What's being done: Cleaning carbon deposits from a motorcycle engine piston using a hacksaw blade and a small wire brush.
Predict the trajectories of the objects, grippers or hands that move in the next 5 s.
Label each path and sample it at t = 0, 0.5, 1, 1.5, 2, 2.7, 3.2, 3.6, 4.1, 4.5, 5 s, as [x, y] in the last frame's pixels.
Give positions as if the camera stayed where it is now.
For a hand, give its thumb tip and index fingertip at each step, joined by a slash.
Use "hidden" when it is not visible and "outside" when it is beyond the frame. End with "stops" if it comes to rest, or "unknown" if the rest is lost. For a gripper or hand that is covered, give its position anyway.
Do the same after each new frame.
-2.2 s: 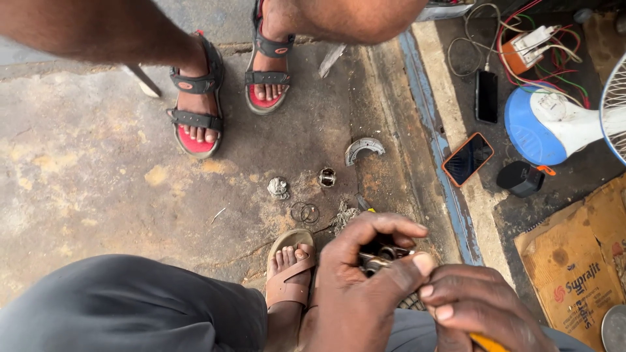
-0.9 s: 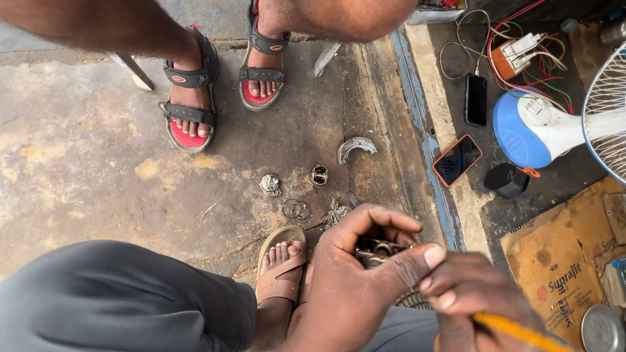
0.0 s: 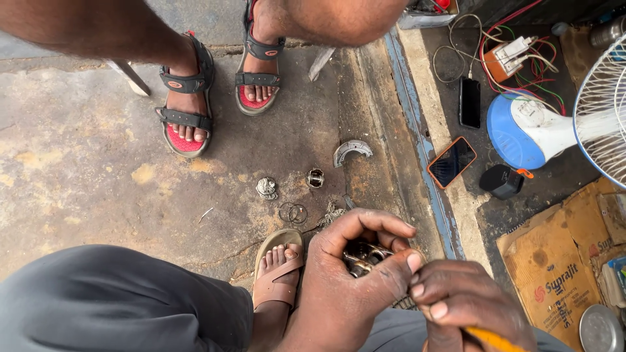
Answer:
metal engine piston: [370, 260] [369, 260] [369, 261] [371, 263] [382, 280] [393, 288] [377, 261] [370, 258] [366, 256] stops
orange hacksaw blade: [477, 333] [471, 326] [475, 335] [470, 348] [500, 330] [519, 315] [484, 332] [470, 330] [462, 322] [462, 318] [461, 324]
left hand: [416, 258]/[409, 238] [413, 253]/[404, 235] [417, 255]/[410, 236] [418, 258]/[411, 241] [400, 255]/[408, 231] [409, 263]/[422, 236] [421, 254]/[409, 228] [414, 248]/[400, 227] [408, 243]/[394, 225] stops
right hand: [428, 302]/[440, 303] [422, 292]/[437, 295] [429, 299]/[443, 301] [417, 329]/[433, 321] [432, 315]/[457, 310] [457, 322]/[472, 310] [437, 302]/[449, 299] [431, 295]/[434, 291] [418, 278]/[424, 283] [415, 278]/[423, 281] [420, 288]/[420, 288]

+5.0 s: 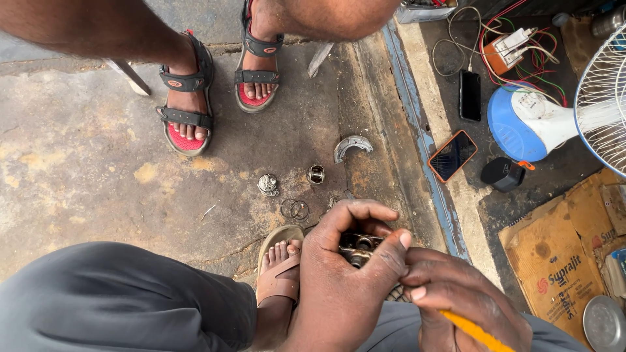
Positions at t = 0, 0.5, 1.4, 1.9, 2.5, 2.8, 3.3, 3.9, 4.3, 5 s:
metal engine piston: [362, 250] [358, 248] [360, 252] [358, 254] [374, 277] [377, 274] [367, 259] [357, 254] [377, 269] [398, 279]
orange hacksaw blade: [460, 322] [459, 314] [473, 326] [470, 322] [531, 347] [427, 310] [461, 336] [531, 328] [506, 338] [512, 317]
left hand: [406, 239]/[393, 219] [402, 240]/[392, 212] [404, 254]/[401, 211] [405, 255]/[400, 211] [417, 280]/[421, 224] [422, 281]/[422, 223] [415, 258]/[408, 217] [403, 251]/[394, 219] [414, 262]/[416, 222] [412, 251]/[425, 221]
right hand: [418, 285]/[419, 285] [415, 275]/[420, 274] [439, 296]/[434, 291] [434, 300]/[432, 290] [491, 344]/[491, 328] [452, 349]/[470, 326] [412, 315]/[425, 299] [472, 313]/[479, 298] [453, 328]/[472, 316] [453, 310]/[474, 300]

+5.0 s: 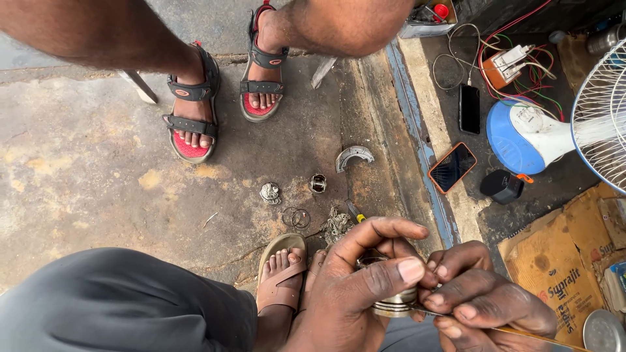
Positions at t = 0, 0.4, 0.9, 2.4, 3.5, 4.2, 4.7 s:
metal engine piston: [391, 291] [389, 290] [393, 291] [369, 265] [362, 257] [359, 258] [365, 259]
orange hacksaw blade: [501, 330] [506, 328] [507, 328] [454, 332] [458, 324] [445, 329] [548, 299]
left hand: [405, 264]/[418, 234] [395, 255]/[414, 234] [405, 256]/[415, 234] [413, 258]/[400, 232] [404, 252]/[395, 224] [396, 247]/[386, 222] [400, 262]/[381, 201]
right hand: [444, 322]/[464, 312] [446, 317]/[463, 313] [450, 318]/[461, 312] [409, 297]/[414, 292] [409, 289]/[417, 286] [403, 278]/[405, 278] [501, 287]/[514, 277]

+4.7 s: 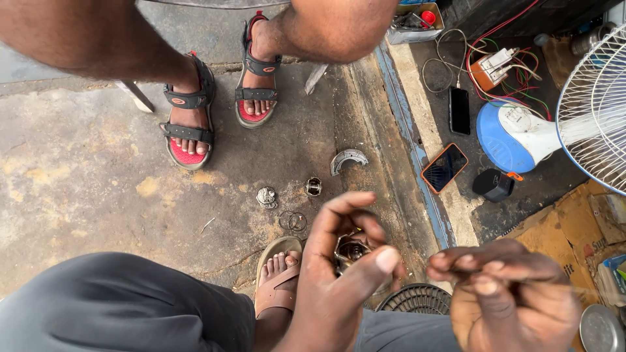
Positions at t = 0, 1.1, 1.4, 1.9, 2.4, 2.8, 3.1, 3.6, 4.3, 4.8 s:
metal engine piston: [354, 254] [373, 265] [388, 286] [396, 295] [361, 256] [377, 273] [360, 276] [353, 269] [376, 282] [377, 282]
orange hacksaw blade: [528, 286] [522, 245] [524, 246] [522, 248] [482, 318] [436, 315] [400, 313] [405, 337] [401, 322] [393, 320]
left hand: [387, 255]/[369, 198] [344, 216]/[383, 233] [367, 236]/[408, 253] [378, 246]/[418, 255] [374, 230]/[368, 222] [371, 229]/[390, 220] [310, 215]/[366, 248] [330, 218]/[352, 244] [345, 224]/[376, 259] [342, 227]/[376, 259]
right hand: [485, 277]/[496, 267] [445, 252]/[451, 240] [443, 253]/[450, 247] [448, 253]/[454, 247] [427, 305]/[439, 289] [406, 313]/[419, 304] [406, 333]/[412, 307] [371, 316]/[385, 299] [414, 341]/[416, 318] [399, 340]/[410, 318]

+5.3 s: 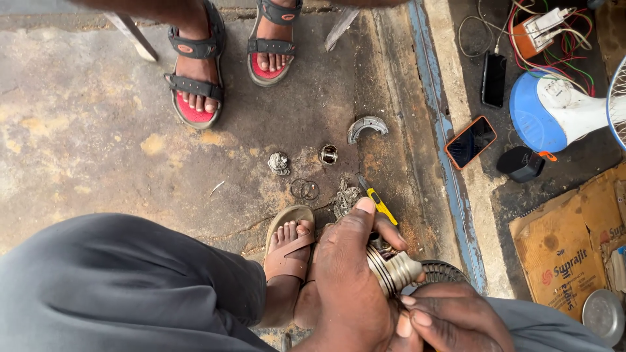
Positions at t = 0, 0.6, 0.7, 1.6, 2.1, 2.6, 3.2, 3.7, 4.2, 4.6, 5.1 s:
metal engine piston: [392, 269] [389, 268] [392, 269] [401, 273] [397, 271] [401, 273] [399, 276] [407, 275] [394, 272] [394, 272] [401, 277]
orange hacksaw blade: [403, 307] [401, 306] [401, 306] [410, 307] [418, 309] [416, 306] [421, 306] [433, 315] [419, 310] [410, 302] [415, 303]
left hand: [355, 204]/[391, 241] [352, 203]/[386, 240] [354, 203]/[390, 241] [364, 209]/[402, 246] [360, 204]/[389, 237] [365, 206]/[398, 242] [366, 208]/[399, 247] [373, 208]/[410, 250] [351, 205]/[390, 239] [354, 204]/[390, 240] [363, 207]/[403, 251]
right hand: [416, 332]/[416, 310] [409, 330]/[418, 312] [412, 330]/[418, 312] [427, 332]/[425, 315] [422, 331]/[441, 314] [416, 323]/[437, 308] [429, 330]/[433, 307] [419, 310]/[445, 306] [412, 328]/[432, 315] [406, 318]/[419, 307] [405, 320]/[423, 311]

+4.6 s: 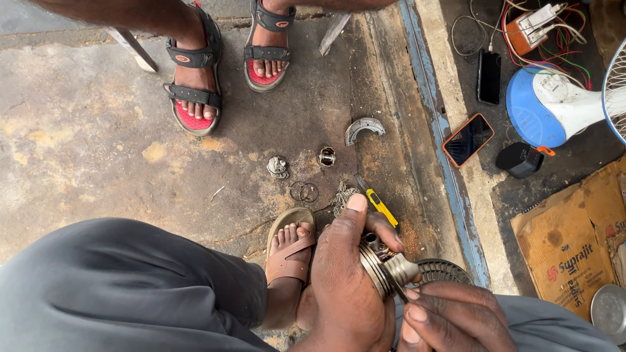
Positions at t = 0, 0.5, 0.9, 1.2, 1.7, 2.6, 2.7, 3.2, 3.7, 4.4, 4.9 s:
metal engine piston: [387, 270] [394, 273] [394, 273] [396, 275] [400, 281] [387, 269] [389, 272] [385, 270] [379, 266] [395, 271] [357, 252]
orange hacksaw blade: [405, 299] [409, 301] [408, 300] [415, 305] [418, 305] [408, 299] [408, 301] [402, 299] [397, 298] [465, 337] [426, 313]
left hand: [346, 204]/[382, 238] [354, 206]/[395, 248] [359, 208]/[403, 254] [360, 207]/[404, 253] [372, 215]/[409, 264] [350, 202]/[394, 245] [350, 207]/[396, 251] [343, 204]/[387, 243] [337, 200]/[379, 235] [406, 251]/[408, 248] [338, 216]/[345, 219]
right hand: [402, 316]/[413, 304] [401, 318]/[417, 308] [407, 323]/[421, 307] [413, 325]/[428, 309] [416, 325]/[430, 315] [407, 312]/[419, 306] [401, 323]/[421, 309] [400, 314]/[413, 307] [394, 311]/[407, 309] [436, 310]/[444, 298] [512, 344]/[486, 320]

